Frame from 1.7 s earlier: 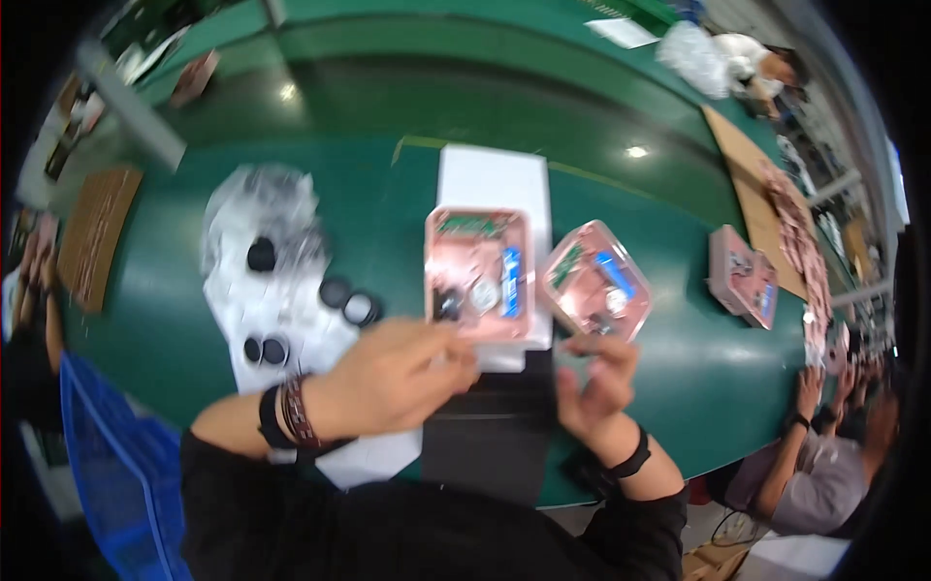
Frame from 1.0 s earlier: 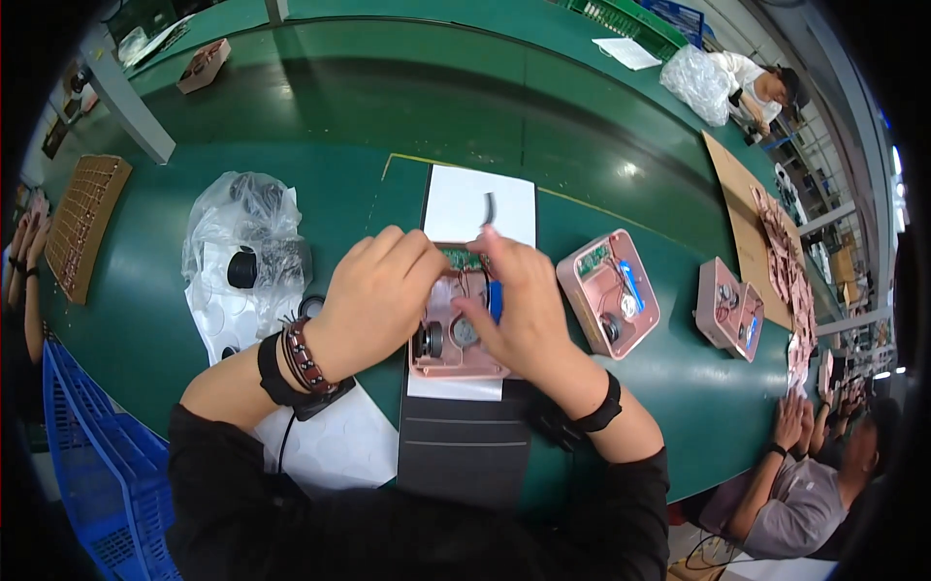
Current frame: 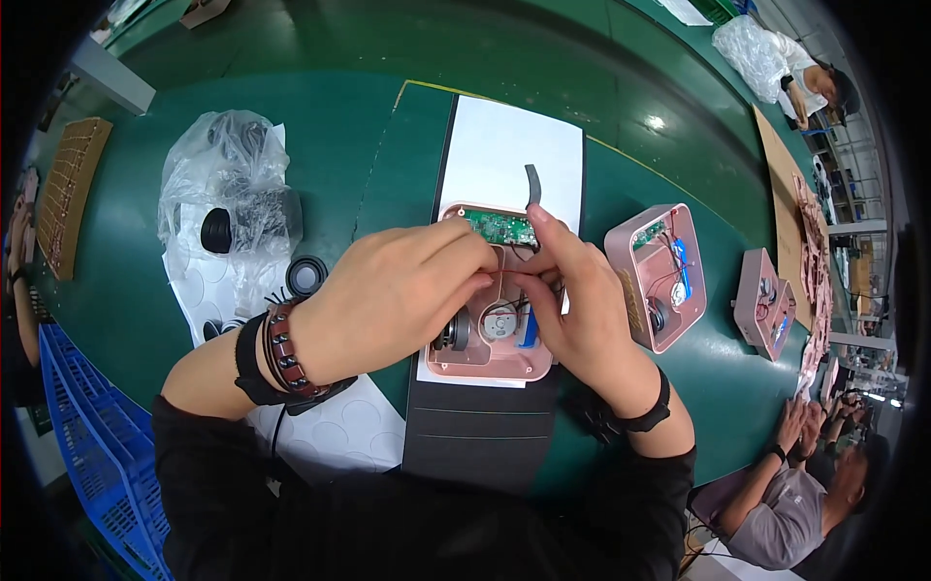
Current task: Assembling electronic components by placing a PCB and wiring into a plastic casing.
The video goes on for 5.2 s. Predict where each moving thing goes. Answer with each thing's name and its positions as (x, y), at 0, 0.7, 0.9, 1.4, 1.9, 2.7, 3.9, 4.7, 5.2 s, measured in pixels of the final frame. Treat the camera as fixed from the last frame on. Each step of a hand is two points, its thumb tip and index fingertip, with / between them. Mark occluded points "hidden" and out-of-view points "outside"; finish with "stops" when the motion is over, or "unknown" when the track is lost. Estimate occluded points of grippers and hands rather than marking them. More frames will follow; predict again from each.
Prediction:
small black foam strip: (532, 183) (518, 293) (507, 291) (507, 273) (513, 295) (512, 280) (503, 275) (505, 290) (504, 287)
left hand: (468, 280)/(477, 269) (474, 282)/(477, 272) (479, 281)/(477, 272) (479, 282)/(475, 271) (481, 287)/(488, 278) (477, 284)/(482, 276) (476, 286)/(480, 279) (487, 291)/(479, 288) (483, 290)/(477, 286)
right hand: (517, 282)/(523, 206) (524, 285)/(534, 272) (517, 283)/(525, 272) (512, 280)/(519, 257) (523, 302)/(519, 290) (520, 280)/(529, 257) (506, 290)/(517, 269) (505, 294)/(511, 281) (509, 291)/(520, 283)

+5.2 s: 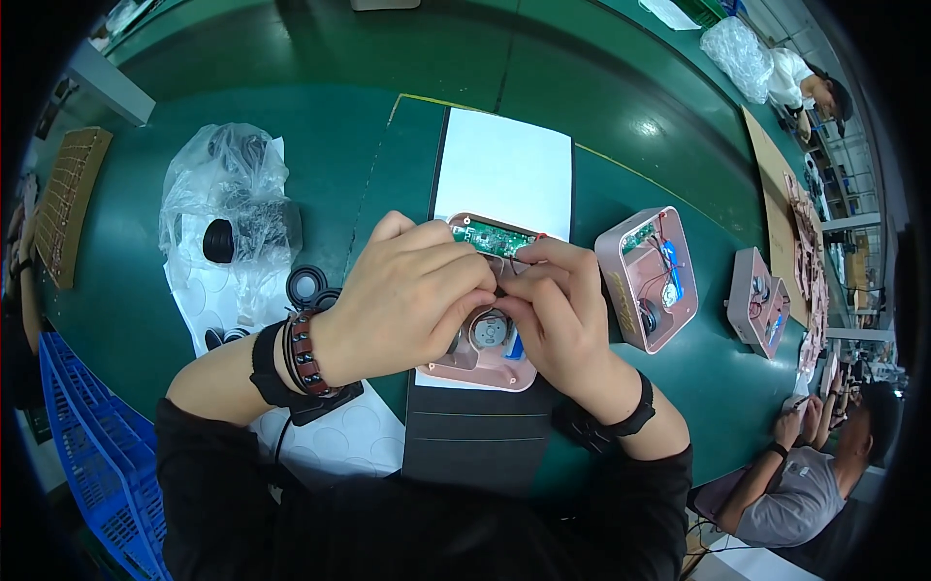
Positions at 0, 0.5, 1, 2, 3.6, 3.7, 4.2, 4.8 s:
pink plastic casing with electronics: (486, 302) (491, 303) (490, 305) (498, 301) (510, 295) (511, 294) (765, 282) (760, 364)
left hand: (478, 295)/(472, 291) (465, 299)/(471, 298) (467, 287)/(467, 284) (468, 282)/(475, 276) (492, 348)/(477, 332) (494, 379)/(478, 360) outside outside
right hand: (504, 296)/(514, 287) (518, 300)/(519, 290) (505, 297)/(518, 282) (520, 274)/(525, 270) (507, 356)/(518, 346) (501, 361)/(511, 352) (739, 337)/(750, 335) (682, 281)/(689, 266)

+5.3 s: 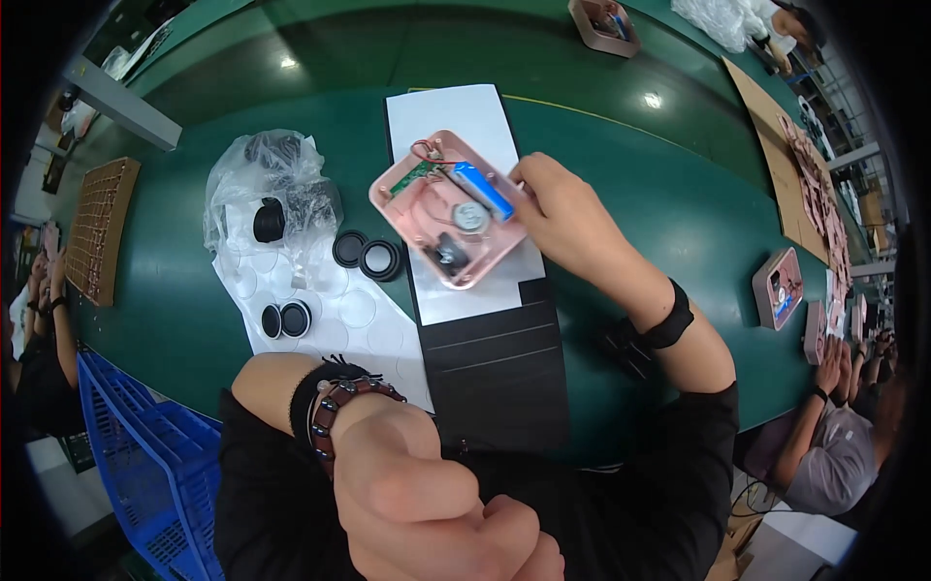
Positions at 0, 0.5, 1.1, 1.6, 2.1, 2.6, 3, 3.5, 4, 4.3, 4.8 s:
pink plastic casing with electronics: (604, 26) (622, 29) (636, 48) (598, 217) stops
left hand: outside/(539, 554) (611, 381)/(597, 362) (544, 273)/(598, 281) (572, 400)/(602, 425) (583, 414)/(609, 432) (585, 407)/(587, 412) (585, 404)/(582, 411) (587, 401)/(587, 410) (523, 427)/(562, 371) (475, 449)/(540, 396) (424, 462)/(498, 431)
right hand: (504, 188)/(513, 184) (624, 56)/(631, 30) (637, 83)/(640, 71) (574, 271)/(587, 259) (595, 434)/(626, 450) (612, 417)/(630, 428) (630, 411)/(640, 419) (629, 412)/(642, 419) (625, 323)/(643, 325) (562, 308)/(560, 292) (525, 320)/(517, 290)

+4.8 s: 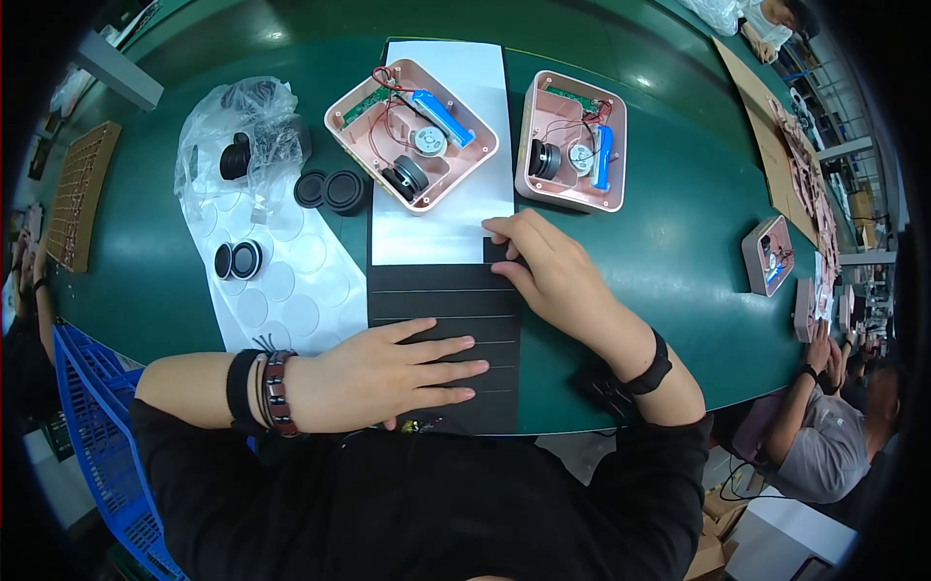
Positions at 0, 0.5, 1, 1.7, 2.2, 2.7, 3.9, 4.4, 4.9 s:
pink plastic casing with electronics: (573, 141) (573, 141) (573, 141) (573, 141) (574, 134) (566, 228) (560, 211) (559, 211) (559, 218)
white backing sheet with black foam strips: (444, 247) (440, 240) (436, 240) (441, 232) (449, 295) stops
small black foam strip: (492, 250) (484, 252) (487, 254) (699, 165) (653, 172) (559, 138) (558, 161) (533, 159) (567, 222)
left hand: (391, 425)/(471, 390) (444, 324)/(438, 309) (449, 328)/(436, 314) (441, 334)/(435, 311) (532, 193)/(552, 180) (535, 290)/(538, 264) (536, 220)/(538, 206) (542, 219)/(540, 208) (545, 214)/(546, 210)
right hand: (501, 265)/(491, 229) (488, 260)/(472, 214) (492, 266)/(470, 214) (694, 166)/(714, 143) (656, 165)/(662, 159) (584, 223)/(565, 147) (592, 225)/(571, 160) (572, 226)/(546, 154) (577, 234)/(576, 222)

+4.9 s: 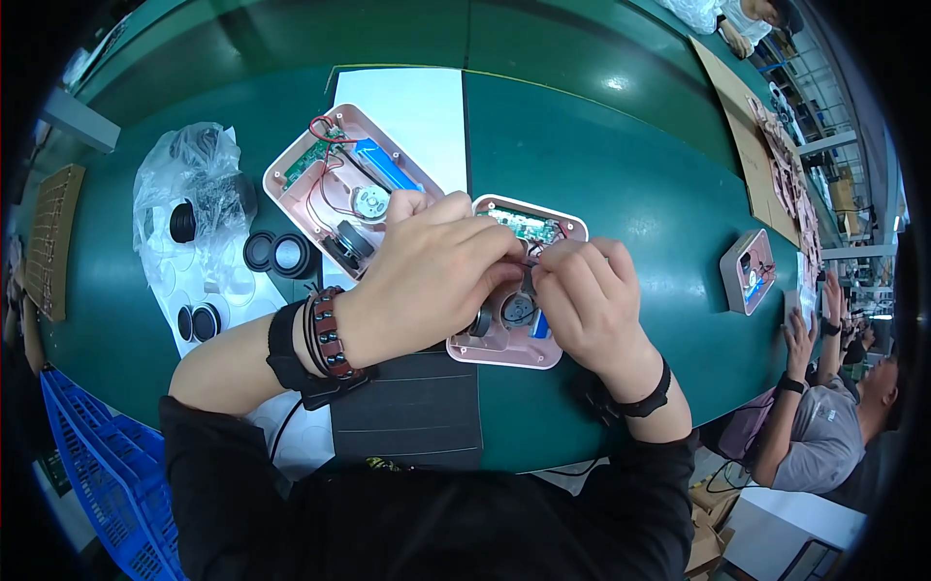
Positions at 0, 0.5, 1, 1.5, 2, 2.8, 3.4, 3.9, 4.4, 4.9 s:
left hand: (505, 267)/(505, 263) (499, 271)/(509, 266) (505, 273)/(503, 276) (505, 284)/(502, 273) (506, 277)/(487, 278) (493, 273)/(495, 273) (502, 283)/(497, 283) (499, 264)/(493, 261) (505, 267)/(501, 264) (505, 273)/(506, 267)
right hand: (540, 283)/(538, 275) (527, 285)/(540, 280) (529, 267)/(545, 244) (534, 274)/(532, 260) (525, 284)/(534, 270) (528, 272)/(535, 266) (535, 278)/(534, 281) (530, 271)/(536, 258) (530, 265)/(536, 270) (534, 276)/(550, 270)

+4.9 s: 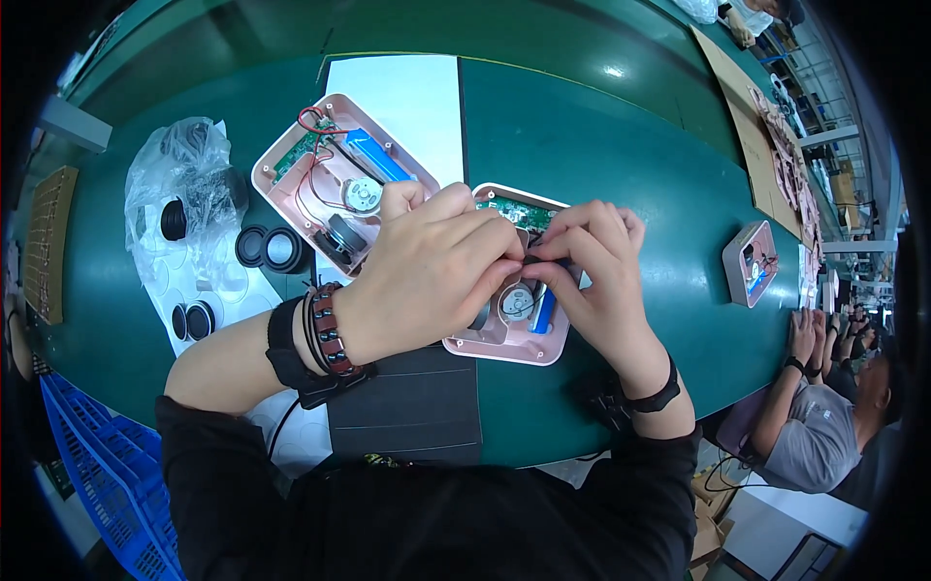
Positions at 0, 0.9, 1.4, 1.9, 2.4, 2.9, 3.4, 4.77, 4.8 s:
pink plastic casing with electronics: (340, 180) (340, 180) (340, 180) (340, 180) (340, 180) (346, 174) (360, 232) (376, 260) (375, 260)
pink plastic casing with electronics: (515, 275) (513, 268) (514, 269) (512, 264) (518, 269) (733, 209) stops
small black foam strip: hidden hidden hidden hidden hidden (454, 297) (466, 289) (276, 211) (279, 206)
left hand: (504, 265)/(505, 258) (497, 263)/(501, 263) (496, 252)/(501, 249) (496, 247)/(505, 240) (362, 274)/(373, 223) (364, 274)/(355, 240) (318, 331)/(316, 309) (325, 241)/(322, 217) (324, 240)/(320, 216)
right hand: (534, 268)/(550, 261) (531, 267)/(543, 257) (532, 259)/(534, 252) (540, 270)/(536, 258) (522, 353)/(532, 348) (582, 260)/(593, 223) (458, 295)/(458, 269) (381, 245)/(300, 223) (383, 244)/(301, 219)

